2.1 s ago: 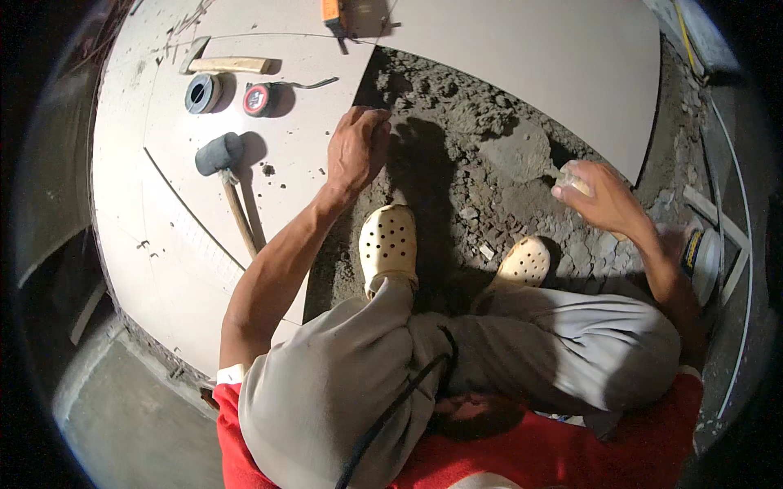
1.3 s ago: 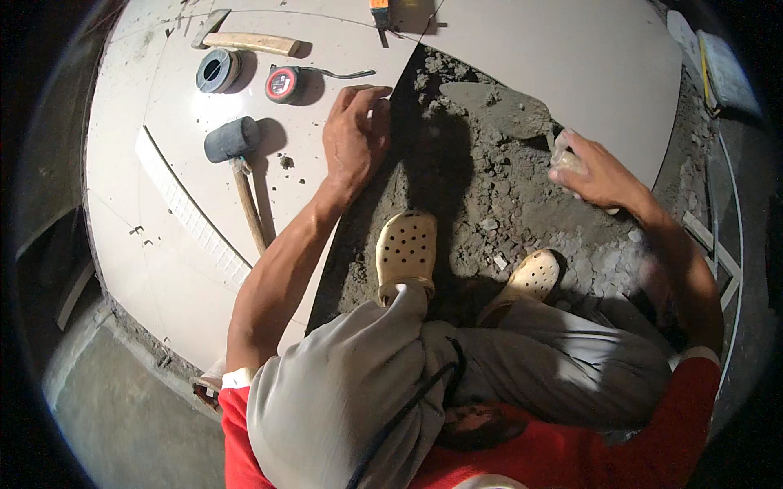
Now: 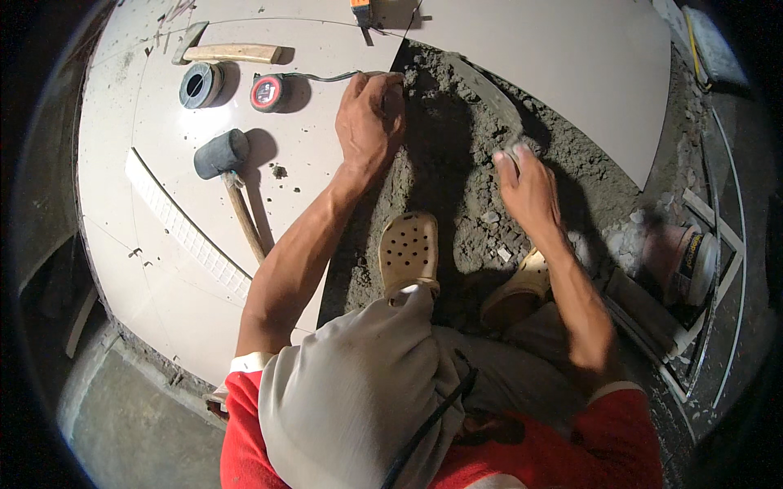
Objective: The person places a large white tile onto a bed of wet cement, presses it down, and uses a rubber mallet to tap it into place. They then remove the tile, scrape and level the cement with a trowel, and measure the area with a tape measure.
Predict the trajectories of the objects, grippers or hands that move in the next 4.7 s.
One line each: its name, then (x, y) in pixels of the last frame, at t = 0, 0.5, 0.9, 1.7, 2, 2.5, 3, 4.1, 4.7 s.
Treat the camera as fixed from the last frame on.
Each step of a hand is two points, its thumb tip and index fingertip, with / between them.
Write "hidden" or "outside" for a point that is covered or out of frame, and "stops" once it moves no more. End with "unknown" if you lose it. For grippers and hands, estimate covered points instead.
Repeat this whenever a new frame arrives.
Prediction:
mortar-covered trowel with wooden handle: (499, 105) (481, 91) (488, 100) (540, 133) (550, 124) (553, 119) (555, 148) (520, 108) (555, 105)
left hand: (397, 93)/(400, 81) (387, 83)/(389, 69) stops
right hand: (499, 154)/(513, 158) (477, 127)/(496, 129) (484, 142)/(499, 152) (546, 163)/(562, 150) (564, 161)/(575, 149) (555, 155)/(574, 144) (555, 177)/(570, 167) (512, 145)/(527, 157) (575, 149)/(577, 159)

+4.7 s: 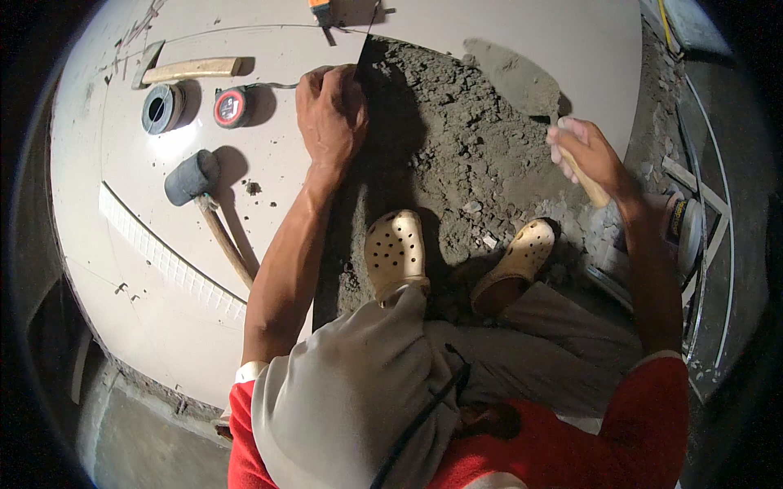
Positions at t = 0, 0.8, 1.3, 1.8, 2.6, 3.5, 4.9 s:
mortar-covered trowel with wooden handle: (529, 88) (452, 51) (523, 80) (601, 142) (574, 140) (554, 104) (604, 147)
right hand: (553, 131)/(555, 141) (490, 95)/(506, 92) (559, 137)/(568, 121) (618, 192)/(628, 184) (569, 179)/(574, 175) (570, 151)/(575, 144) (609, 182)/(614, 172)

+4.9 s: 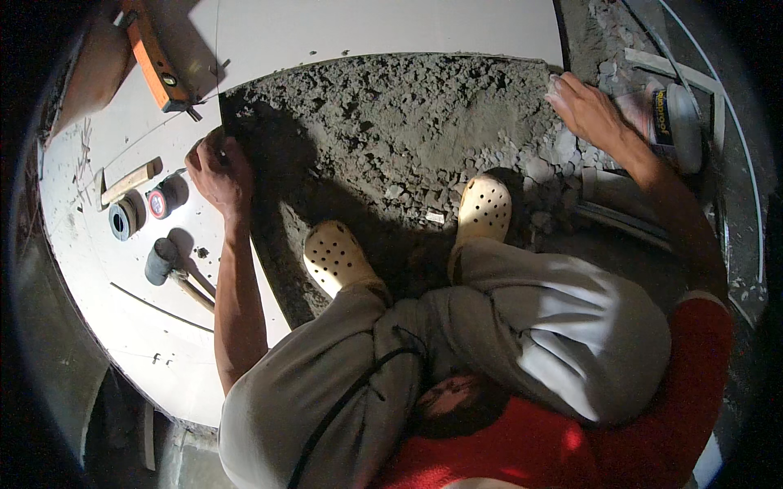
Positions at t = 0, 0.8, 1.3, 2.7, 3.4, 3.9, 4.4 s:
mortar-covered trowel with wooden handle: (526, 62) (508, 98) (508, 72) (515, 97) (574, 82) (554, 101) (534, 91)
right hand: (549, 100)/(552, 86) (541, 127)/(541, 113) (531, 109)/(531, 97) (539, 135)/(536, 121) (595, 113)/(600, 102) (586, 130)/(587, 119) (565, 120)/(567, 111)

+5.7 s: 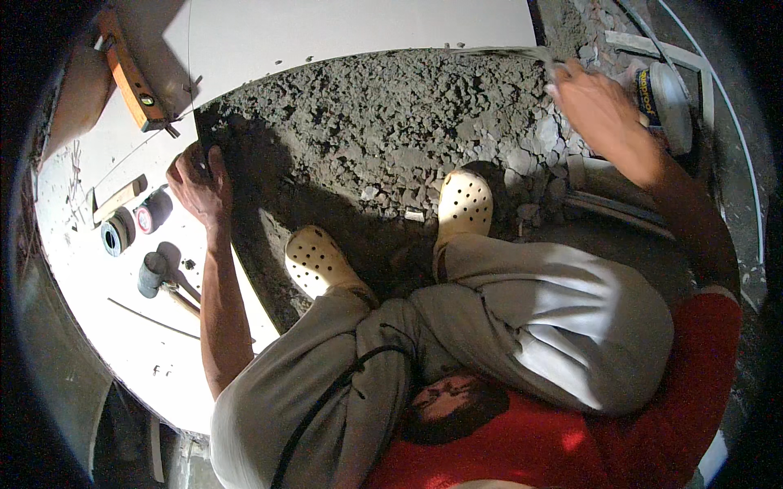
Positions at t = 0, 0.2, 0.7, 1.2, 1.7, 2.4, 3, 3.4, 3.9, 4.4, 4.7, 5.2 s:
mortar-covered trowel with wooden handle: (516, 54) (563, 65) (556, 76) (453, 27) (540, 8) outside (395, 85) (303, 110) (414, 93) (530, 110) (491, 84) (462, 143)
left hand: (217, 147)/(197, 146) (216, 148)/(197, 146) (216, 148)/(198, 146) (251, 98)/(223, 69) (369, 67)/(349, 24) (421, 192)/(418, 173) (253, 333)/(235, 324) (229, 316)/(206, 319) (223, 318)/(206, 319) (221, 315)/(204, 312) (218, 311)/(198, 310) (203, 298)/(179, 297)
right hand: (560, 92)/(567, 81) (614, 106)/(615, 96) (582, 104)/(588, 95) (492, 73)/(485, 79) (549, 54)/(533, 57) (547, 68)/(542, 49) (430, 115)/(424, 93) (340, 103)/(366, 111) (470, 124)/(487, 134) (542, 179)/(562, 159) (496, 130)/(514, 107) (481, 196)/(488, 179)

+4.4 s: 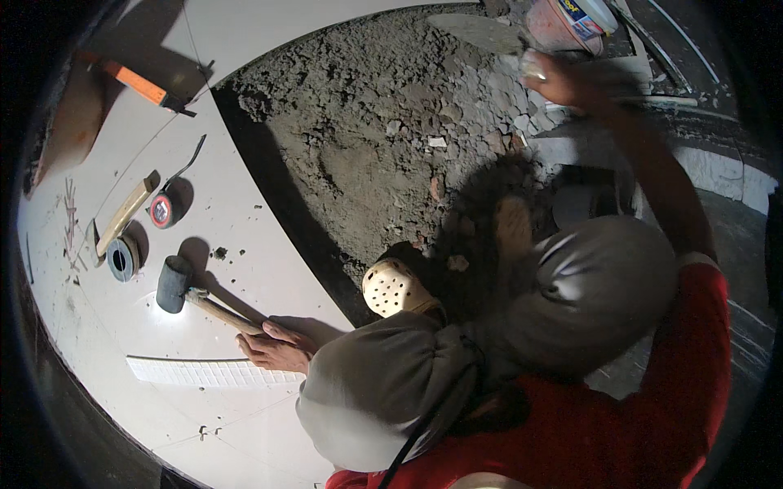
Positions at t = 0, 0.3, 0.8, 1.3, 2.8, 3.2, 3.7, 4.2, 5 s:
mortar-covered trowel with wooden handle: (489, 34) (449, 30) (445, 77) (470, 125) (338, 170) (339, 160) (317, 171) stops
oblong grey concrete chunk: hidden hidden hidden hidden (532, 92) (467, 101) stops
flat angular grey concrete chunk: (509, 56) (509, 56) (509, 56) (509, 56) (509, 56) (509, 56) (500, 54) (483, 78) (488, 78)
left hand: (264, 324)/(243, 334) (260, 324)/(235, 334) (240, 303)/(210, 311) (269, 267)/(249, 260) (359, 259)/(344, 252) (353, 260)/(341, 256) (335, 267)/(315, 261) (335, 266)/(317, 268) (331, 268)/(316, 270)
right hand: (522, 78)/(529, 63) (470, 62)/(475, 44) (481, 115)/(480, 103) (489, 167)/(491, 154) (515, 97)/(525, 89) (490, 75)/(495, 68) (496, 53)/(501, 49) (469, 81)/(475, 71) (476, 37)/(488, 46)

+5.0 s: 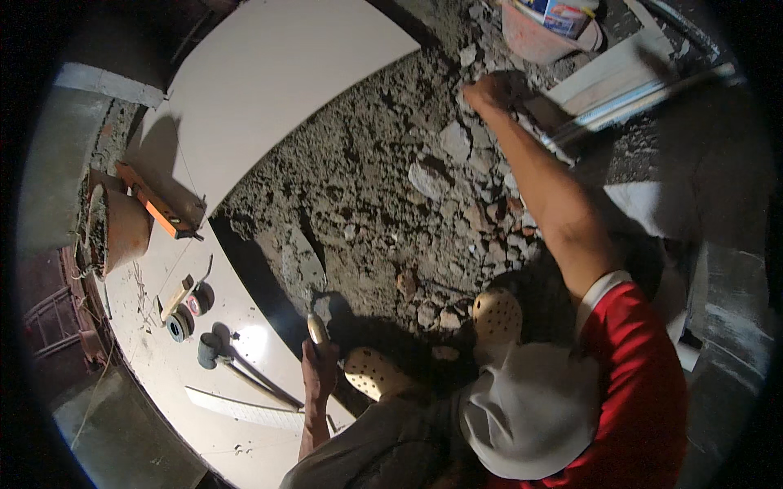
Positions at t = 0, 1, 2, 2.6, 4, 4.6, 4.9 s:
small tan stone: (449, 319) (449, 319) (449, 319) (449, 319) (431, 153) stops
left hand: (331, 347)/(322, 347) (325, 352)/(312, 345) (323, 349)/(297, 329) (328, 334)/(312, 314) (312, 344)/(290, 329) (309, 357)/(290, 334) (312, 356)/(294, 335)
right hand: (458, 79)/(480, 84) (504, 52)/(511, 49) (470, 223)/(471, 200) (464, 295)/(462, 282) (441, 176)/(431, 158) (498, 90)/(509, 67) (492, 97)/(513, 80)

